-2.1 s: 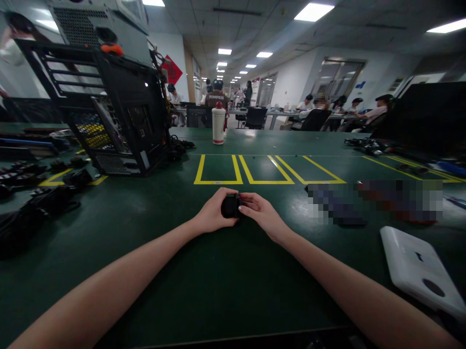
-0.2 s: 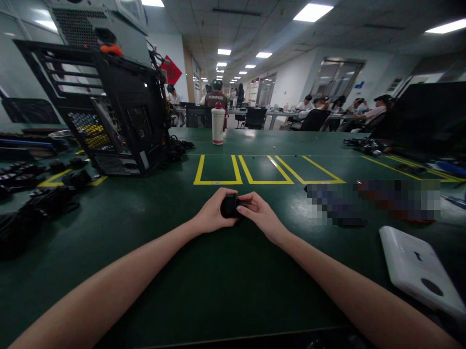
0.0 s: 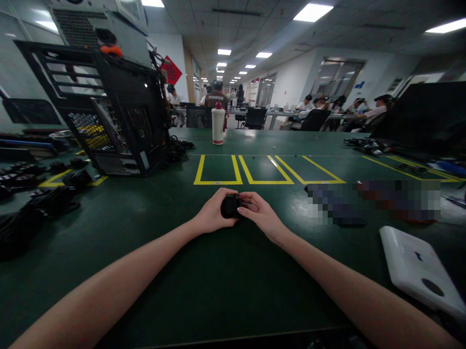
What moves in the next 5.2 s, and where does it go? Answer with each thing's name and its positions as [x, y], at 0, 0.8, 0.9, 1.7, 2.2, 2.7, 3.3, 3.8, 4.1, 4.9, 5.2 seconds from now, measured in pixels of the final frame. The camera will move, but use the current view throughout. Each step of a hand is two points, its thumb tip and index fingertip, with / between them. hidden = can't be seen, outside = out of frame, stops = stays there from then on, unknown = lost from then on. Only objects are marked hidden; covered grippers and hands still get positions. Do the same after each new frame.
black computer mouse: [230, 207] [230, 206] [229, 206] [230, 207] [230, 206] [232, 205] [222, 218] [210, 231] [205, 233] [211, 257] [211, 294]
left hand: [235, 220]/[239, 195] [236, 220]/[239, 195] [236, 220]/[239, 194] [236, 219]/[238, 194] [236, 220]/[238, 194] [235, 217]/[236, 192] [223, 237]/[224, 206] [207, 257]/[213, 215] [206, 259]/[214, 213] [216, 278]/[228, 237] [219, 320]/[228, 262]
right hand: [240, 209]/[239, 198] [240, 210]/[240, 198] [240, 212]/[239, 197] [240, 211]/[239, 198] [241, 210]/[241, 199] [245, 213]/[240, 199] [237, 220]/[232, 208] [222, 237]/[223, 214] [214, 242]/[215, 215] [218, 271]/[226, 234] [226, 305]/[228, 274]

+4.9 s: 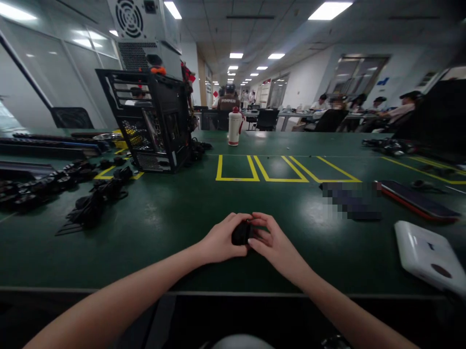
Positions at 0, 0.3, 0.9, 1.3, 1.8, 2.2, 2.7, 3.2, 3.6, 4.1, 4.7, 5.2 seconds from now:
black computer mouse: [242, 233] [245, 257] [248, 274] [232, 264] [236, 208] [248, 195] stops
left hand: [246, 249]/[254, 218] [252, 275]/[257, 235] [255, 307]/[253, 249] [239, 288]/[242, 240] [244, 222]/[243, 199] [254, 207]/[254, 187] stops
right hand: [249, 241]/[253, 217] [257, 265]/[258, 244] [258, 288]/[256, 270] [244, 274]/[237, 256] [244, 210]/[240, 205] [255, 196]/[252, 190] [256, 204]/[255, 193] [255, 203]/[253, 192] [254, 198]/[251, 190] [255, 199]/[253, 191] stops

